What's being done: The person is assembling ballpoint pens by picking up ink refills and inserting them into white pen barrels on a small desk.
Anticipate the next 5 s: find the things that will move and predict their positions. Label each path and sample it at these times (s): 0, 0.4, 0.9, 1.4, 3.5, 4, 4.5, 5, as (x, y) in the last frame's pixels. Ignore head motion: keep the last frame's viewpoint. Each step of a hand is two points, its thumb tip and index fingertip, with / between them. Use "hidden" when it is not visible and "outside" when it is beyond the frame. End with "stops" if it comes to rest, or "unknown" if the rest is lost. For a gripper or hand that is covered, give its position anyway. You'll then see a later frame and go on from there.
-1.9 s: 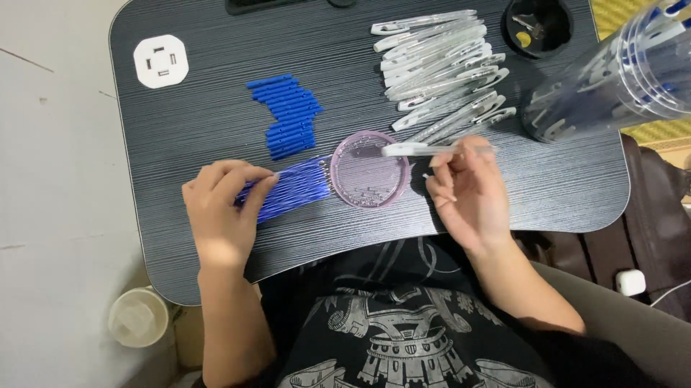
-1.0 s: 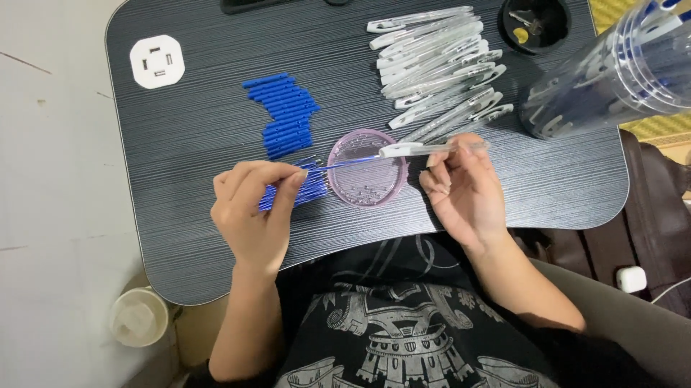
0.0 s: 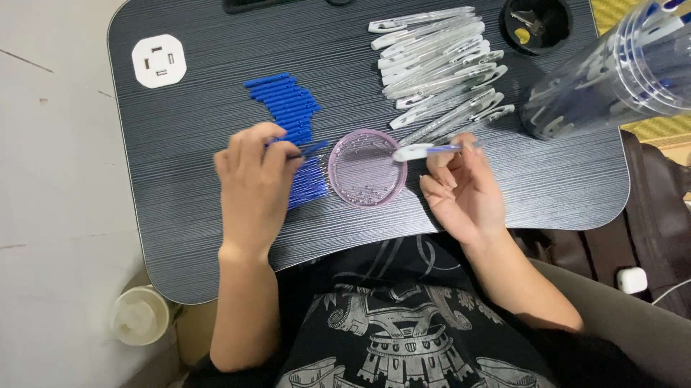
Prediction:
clear pen barrel with white clip: (434, 150) (427, 151) (408, 190) (405, 197) hidden hidden hidden hidden
clear pen barrel with white clip: (471, 126) (471, 126) (471, 126) (471, 126) (471, 126) (471, 126) (471, 126) (474, 156)
thin blue ink refill: (443, 149) (437, 150) (424, 189) (426, 197) hidden hidden hidden hidden
blue plastic pen plunger: (307, 149) (352, 164) (371, 191) (375, 197) hidden hidden hidden hidden
left hand: (302, 156)/(296, 157) (337, 167)/(337, 165) (342, 191)/(346, 189) (340, 190)/(345, 188) (324, 209)/(337, 199) (331, 204)/(337, 198) (340, 198)/(333, 199) (356, 165)/(357, 155)
right hand: (469, 144)/(461, 142) (455, 144)/(455, 146) (460, 162)/(436, 203) (408, 202)/(414, 194) unknown

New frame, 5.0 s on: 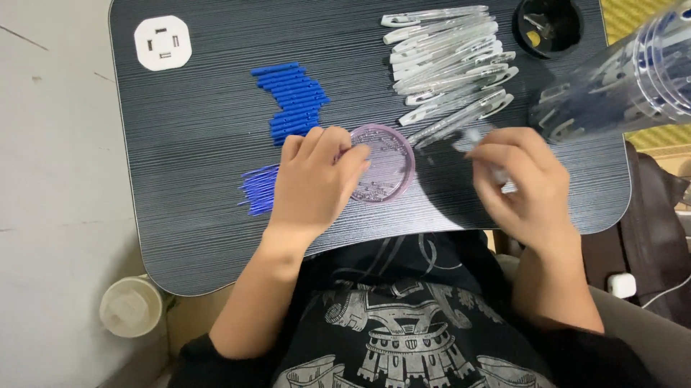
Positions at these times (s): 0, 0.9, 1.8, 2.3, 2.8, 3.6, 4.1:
clear pen barrel with white clip: (483, 154) (467, 162) (471, 154) (442, 164) (459, 162) (451, 155) (448, 154)
thin blue ink refill: hidden hidden (299, 160) (333, 172) (359, 177) (458, 154) (456, 153)
left hand: (363, 160)/(364, 149) (374, 173)/(377, 174) (299, 163)/(289, 164) (333, 178)/(322, 180) (346, 185)/(342, 185) (282, 147)/(279, 146) (292, 154)/(282, 149)
right hand: (477, 166)/(475, 152) (492, 153)/(482, 158) (491, 143)/(476, 147) (470, 156)/(456, 155) (488, 154)/(474, 156) (481, 146)/(463, 143) (479, 145)/(462, 141)

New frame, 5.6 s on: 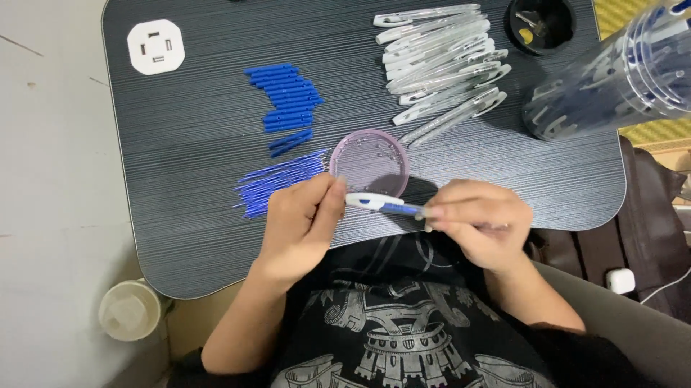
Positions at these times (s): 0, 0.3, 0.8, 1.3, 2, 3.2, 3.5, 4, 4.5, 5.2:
clear pen barrel with white clip: (423, 212) (459, 205) hidden hidden hidden hidden hidden hidden hidden hidden
clear pen barrel with white clip: (459, 119) (459, 119) (459, 119) (459, 119) (482, 156) (457, 159) (441, 163) (422, 163) (457, 144) (415, 165)
thin blue ink refill: (453, 218) (497, 202) hidden hidden hidden hidden hidden hidden hidden hidden
thin blue ink refill: hidden hidden hidden hidden hidden hidden hidden hidden (295, 160) (339, 180)
blue plastic pen plunger: (394, 208) (416, 211) hidden hidden hidden hidden hidden hidden hidden hidden
left hand: (344, 183)/(341, 218) (376, 209)/(365, 218) (359, 214)/(365, 193) (361, 209)/(366, 194) (368, 165)/(374, 147) (361, 166)/(361, 173) (360, 167)/(362, 173) (358, 167)/(346, 154) (283, 170)/(275, 176) (309, 190)/(303, 191)
right hand: (431, 220)/(430, 215) (472, 211)/(468, 203) unknown

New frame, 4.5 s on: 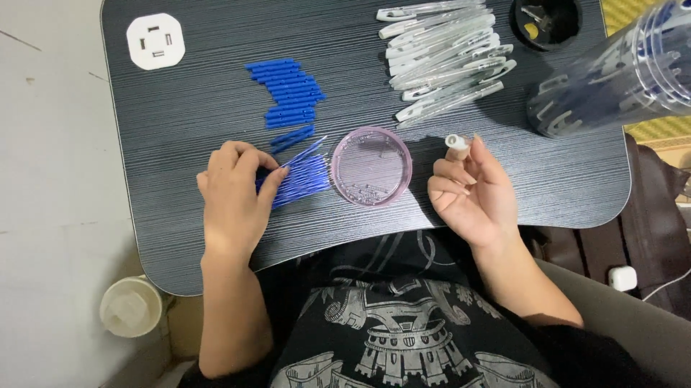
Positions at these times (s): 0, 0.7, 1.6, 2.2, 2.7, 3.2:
clear pen barrel with white clip: (459, 143) (416, 164) (435, 149) (426, 173) (430, 181) (421, 197)
thin blue ink refill: (296, 157) (340, 179) (443, 148) (434, 172) (438, 180) (437, 196)
blue plastic pen plunger: (293, 141) (293, 141) (309, 140) (347, 182) (358, 189) (383, 198)
left hand: (283, 168)/(276, 173) (310, 188)/(304, 189) (299, 152)/(296, 152) (334, 186)/(336, 184) (336, 187)/(338, 186) (351, 197)/(355, 194)
right hand: (479, 139)/(471, 142) (442, 156)/(442, 156) (471, 147)/(465, 142) (450, 173)/(456, 163) (468, 178)/(471, 179) (453, 193)/(460, 209)

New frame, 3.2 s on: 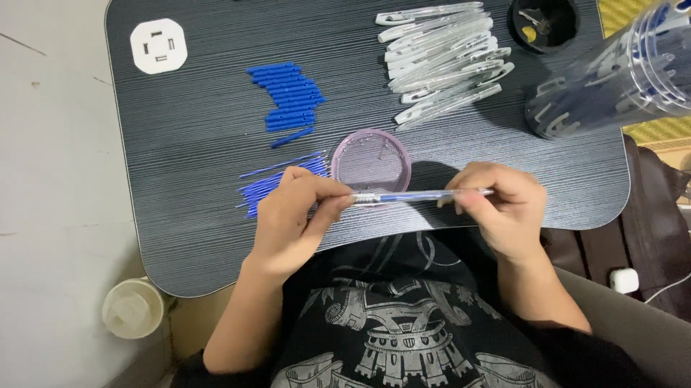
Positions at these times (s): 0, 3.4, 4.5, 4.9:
pile of blue pen plungers: (288, 99) (288, 99) (296, 107) (298, 114)
pile of white pen barrels: (443, 60) (443, 60) (450, 82) (455, 98)
left hand: (352, 197)/(355, 193) (369, 222)/(362, 188) (320, 117)/(299, 67) (322, 122)/(300, 70)
right hand: (453, 192)/(460, 208) (640, 69)/(640, 69) (411, 78)/(414, 31) (417, 92)/(418, 41)

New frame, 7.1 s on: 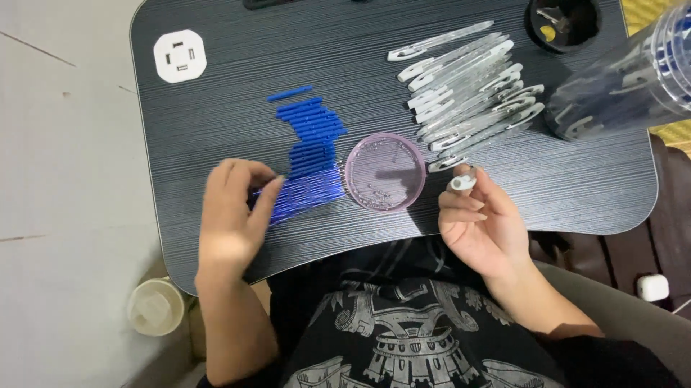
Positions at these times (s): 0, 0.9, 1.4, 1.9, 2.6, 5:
clear pen barrel with white clip: (464, 181) (455, 182) (436, 185) (440, 182) (438, 201) hidden
thin blue ink refill: hidden (345, 192) (420, 190) (448, 179) (459, 198) hidden
blue plastic pen plunger: hidden hidden hidden (313, 173) (366, 207) hidden
left hand: (283, 180)/(274, 181) (318, 202)/(313, 204) (318, 191)/(322, 173) (310, 180)/(300, 181) (350, 208)/(352, 203) (360, 210)/(361, 207)
right hand: (479, 171)/(469, 168) (467, 178)/(463, 177) (456, 176)/(441, 169) (462, 173)/(450, 166) (441, 204)/(443, 193) (601, 132)/(589, 153)

